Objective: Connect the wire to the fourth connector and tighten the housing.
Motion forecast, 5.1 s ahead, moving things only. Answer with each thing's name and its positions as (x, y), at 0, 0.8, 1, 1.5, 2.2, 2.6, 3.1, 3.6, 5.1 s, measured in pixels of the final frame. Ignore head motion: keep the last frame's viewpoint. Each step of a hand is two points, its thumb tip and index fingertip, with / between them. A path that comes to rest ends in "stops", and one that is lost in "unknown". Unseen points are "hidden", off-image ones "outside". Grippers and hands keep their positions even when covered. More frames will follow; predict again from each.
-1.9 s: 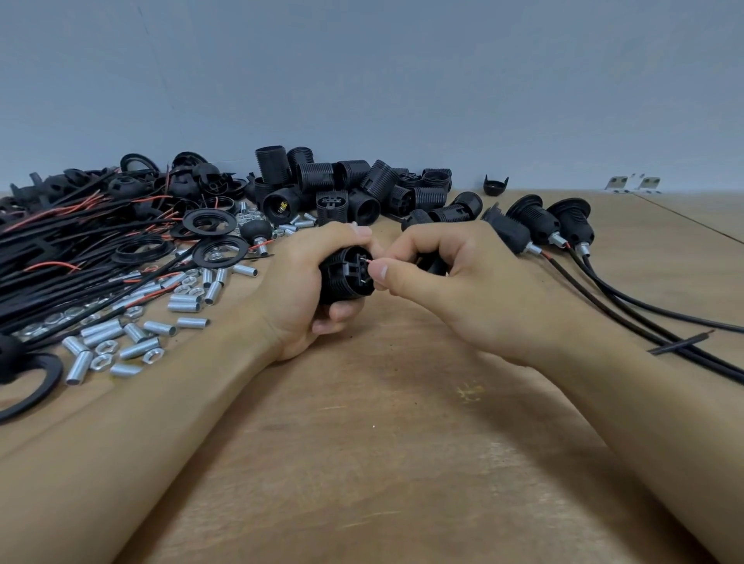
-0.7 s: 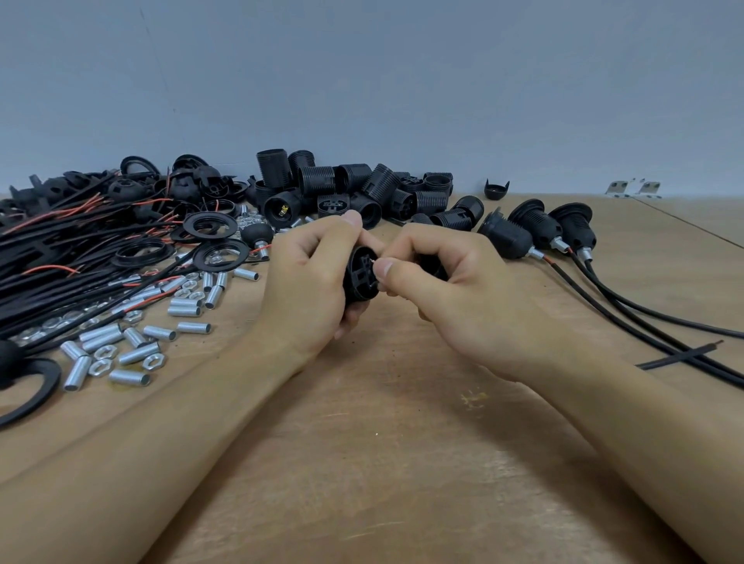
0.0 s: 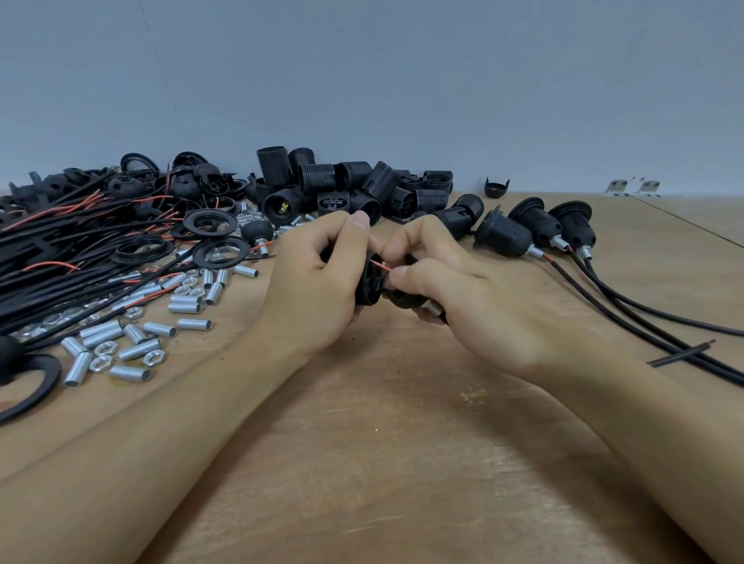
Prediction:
black threaded socket body: (369, 280) (358, 261) (358, 263) (361, 276) (364, 282) (360, 284) (362, 287) (360, 287) (356, 274)
black cable with end cap: (407, 295) (429, 253) (429, 255) (430, 267) (428, 267) (431, 274) (428, 274) (419, 284) (416, 270)
left hand: (356, 212)/(375, 262) (356, 208)/(366, 240) (355, 210)/(364, 239) (366, 221)/(374, 247) (374, 228)/(385, 261) (380, 243)/(371, 273) (381, 249)/(375, 276) (380, 247)/(374, 271) (363, 241)/(376, 252)
right hand: (388, 280)/(385, 271) (376, 244)/(390, 269) (376, 249)/(381, 269) (375, 263)/(386, 285) (377, 265)/(392, 289) (370, 288)/(387, 298) (381, 299)/(394, 304) (380, 286)/(393, 298) (370, 265)/(380, 281)

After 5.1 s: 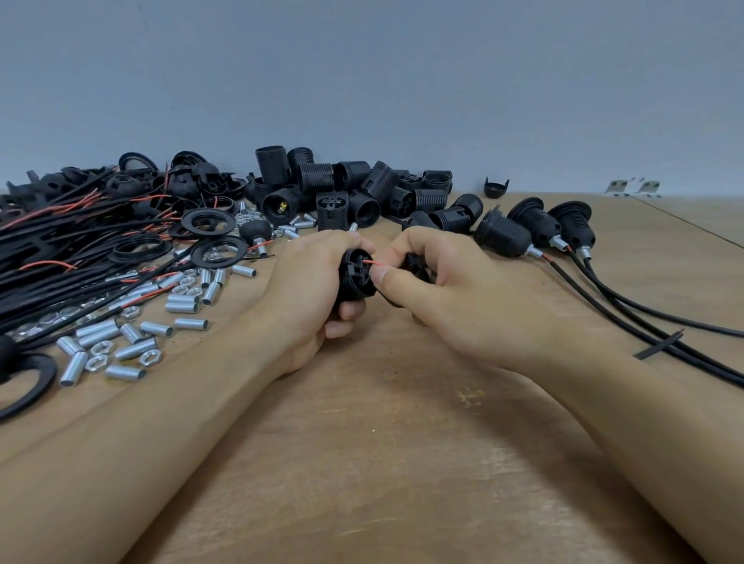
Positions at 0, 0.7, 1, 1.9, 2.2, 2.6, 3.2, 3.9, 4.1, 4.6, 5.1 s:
black threaded socket body: (355, 274) (353, 273) (358, 278) (356, 260) (357, 266) (345, 259) (357, 262) stops
left hand: (362, 241)/(375, 252) (354, 246)/(367, 252) (348, 234)/(364, 250) (337, 206)/(358, 231) (340, 215)/(361, 237) (326, 214)/(348, 229) (339, 205)/(360, 232) (341, 207)/(362, 230) (342, 207)/(362, 231) (342, 208)/(363, 232) (336, 208)/(361, 230)
right hand: (368, 265)/(378, 281) (362, 274)/(386, 287) (367, 268)/(387, 287) (371, 278)/(388, 285) (369, 279)/(387, 287) (364, 269)/(372, 283) (377, 249)/(378, 279) (381, 256)/(382, 283) (377, 262)/(385, 281) (372, 259)/(374, 269) (377, 281)/(365, 246)

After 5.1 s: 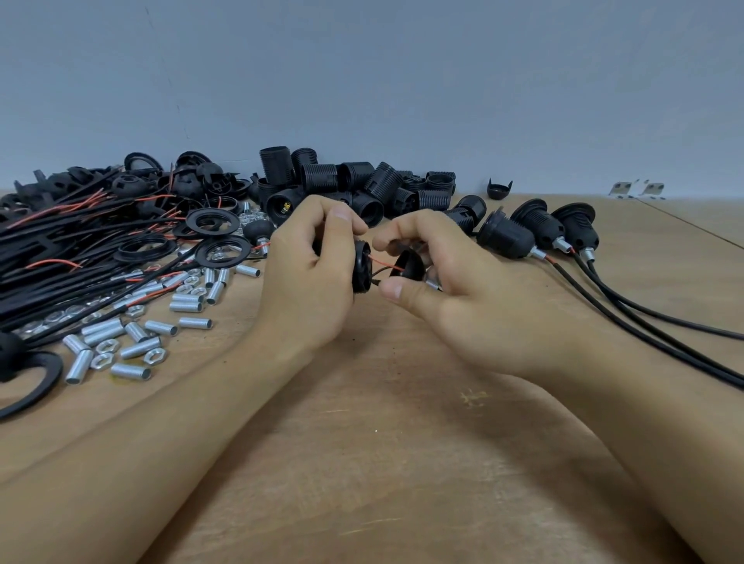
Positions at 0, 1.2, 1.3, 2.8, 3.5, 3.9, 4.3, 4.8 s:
black threaded socket body: (360, 266) (352, 253) (351, 251) (356, 270) (358, 284) (381, 282) (364, 286) (378, 242)
black cable with end cap: (408, 266) (383, 253) (382, 256) (394, 266) (388, 280) (396, 283) (398, 285) (412, 247)
black plastic ring: (222, 252) (222, 252) (222, 252) (222, 252) (222, 252) (222, 252) (271, 244) (347, 230)
left hand: (339, 208)/(364, 231) (332, 196)/(352, 209) (332, 196)/(349, 207) (348, 218)/(369, 225) (296, 185)/(366, 203) (368, 207)/(389, 237) (235, 251)/(222, 254) (342, 207)/(338, 188)
right hand: (380, 282)/(368, 246) (364, 259)/(368, 235) (370, 255)/(368, 236) (379, 273)/(369, 255) (378, 286)/(381, 281) (366, 298)/(366, 265) (368, 300)/(370, 268) (384, 262)/(393, 233)

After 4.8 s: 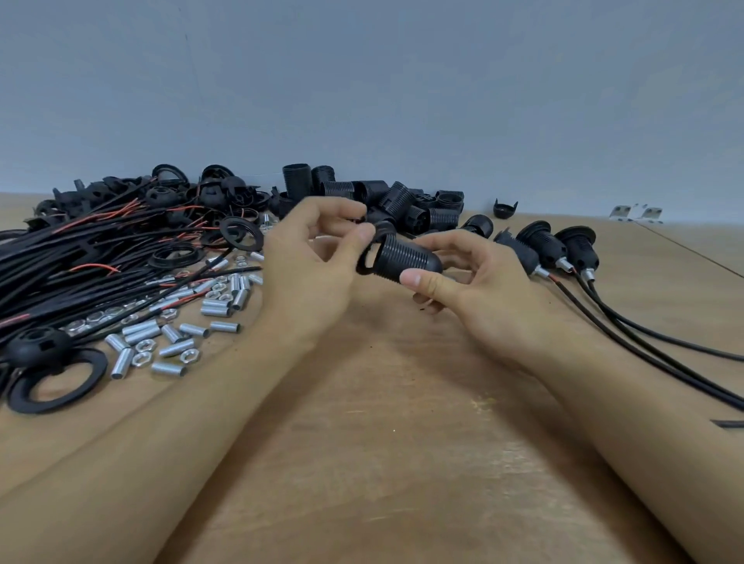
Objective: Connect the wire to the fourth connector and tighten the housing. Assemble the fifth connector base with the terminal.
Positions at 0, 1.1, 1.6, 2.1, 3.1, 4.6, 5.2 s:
black threaded socket body: (396, 258) (413, 266) (414, 266) (411, 269) (425, 259) (572, 226) (572, 226)
black cable with end cap: (428, 264) (448, 267) (445, 269) (443, 272) (454, 262) (581, 241) (581, 241)
black plastic ring: (372, 248) (392, 265) (396, 264) (394, 266) (412, 256) (568, 213) (568, 213)
left hand: (366, 226)/(364, 209) (387, 244)/(396, 233) (358, 243)/(384, 215) (354, 202)/(375, 204) (331, 194)/(370, 218) (268, 265)/(274, 260) (254, 262)/(265, 260)
right hand: (403, 277)/(410, 250) (412, 289)/(425, 251) (414, 278)/(426, 253) (417, 284)/(420, 257) (422, 270)/(429, 245) (502, 244)/(488, 218) (390, 309)/(369, 297)

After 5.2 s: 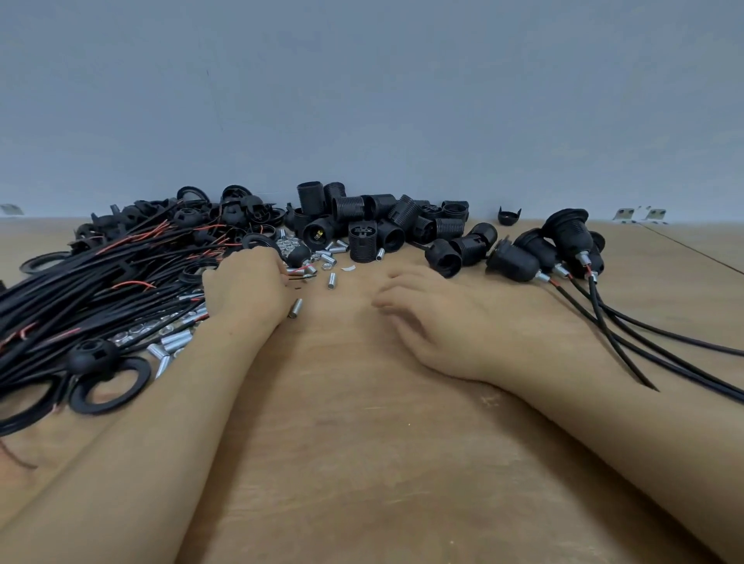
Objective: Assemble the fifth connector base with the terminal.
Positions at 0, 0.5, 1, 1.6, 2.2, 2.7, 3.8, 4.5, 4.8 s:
threaded metal tube: (331, 279) hidden hidden (432, 287) (420, 281) (418, 274) (426, 267) stops
metal hex nut: hidden hidden hidden hidden (415, 281) (414, 273) (424, 266) (431, 271) (431, 271)
left hand: (273, 274)/(283, 272) (332, 277)/(353, 262) (328, 274)/(343, 265) (374, 283)/(385, 270) (412, 278)/(417, 273) (412, 275)/(410, 262) (366, 295)/(395, 235) (385, 305)/(417, 242) (388, 299)/(415, 249)
right hand: (401, 314)/(381, 303) (392, 292)/(374, 296) (439, 299)/(423, 296) (439, 291)/(438, 293) (428, 285)/(419, 277) (427, 278)/(423, 272) (437, 267)/(431, 266) stops

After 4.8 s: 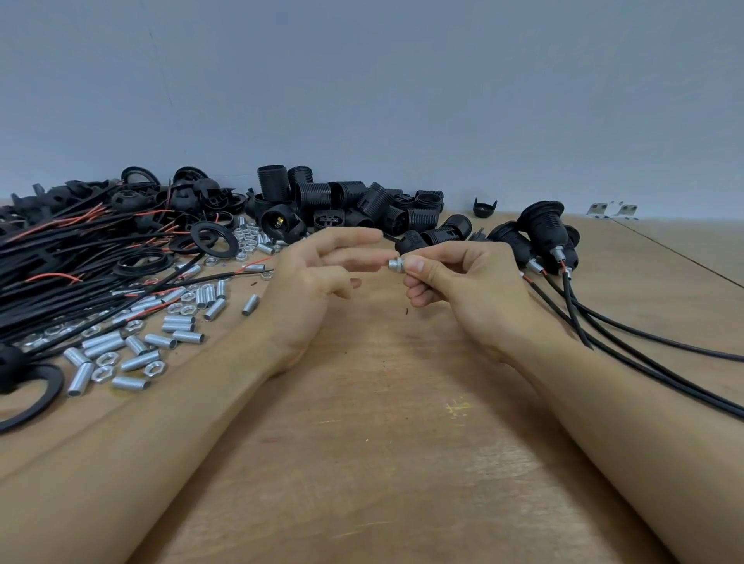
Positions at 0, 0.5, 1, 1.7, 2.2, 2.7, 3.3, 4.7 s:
black plastic ring: (214, 240) (214, 240) (214, 240) (257, 243) (271, 253) stops
threaded metal tube: (396, 265) (391, 279) (394, 277) (398, 275) (402, 274) (401, 276) (395, 279) (379, 272)
metal hex nut: (399, 265) (394, 279) (396, 277) (400, 275) (405, 274) (404, 275) (397, 279) (382, 272)
black domed cap: hidden (293, 229) (315, 249) (315, 250) (315, 250) (315, 250) (315, 250) hidden
left hand: (350, 296)/(381, 241) (307, 271)/(293, 212) (304, 267)/(307, 242) (261, 267)/(251, 231) (196, 257)/(189, 258) (190, 231)/(191, 232) (231, 207)/(223, 178) (346, 265)/(354, 267)
right hand: (408, 261)/(402, 264) (401, 276)/(395, 279) (403, 275)/(398, 278) (407, 273)/(400, 273) (410, 274)/(403, 275) (410, 275)/(404, 279) (403, 279)/(396, 279) (387, 279)/(382, 264)

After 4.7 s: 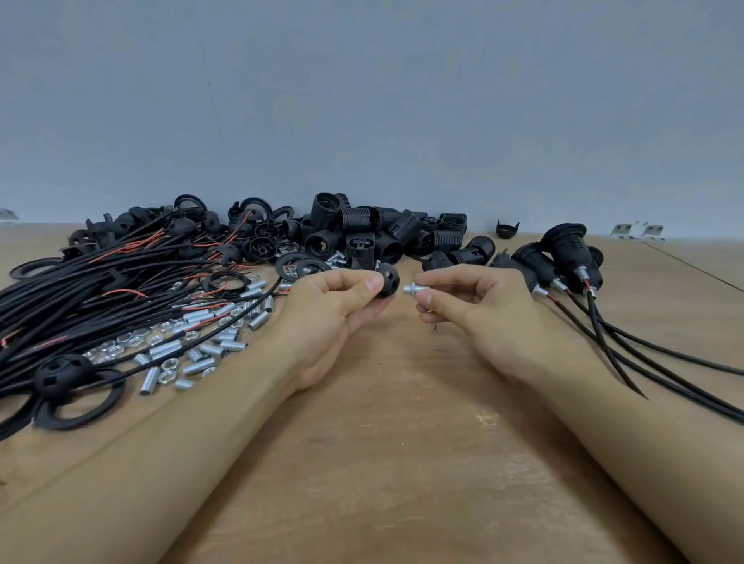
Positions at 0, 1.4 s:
black domed cap: (386, 280) (398, 297)
left hand: (382, 283)/(389, 285) (399, 317)/(403, 281)
right hand: (419, 296)/(414, 282) (417, 292)/(419, 307)

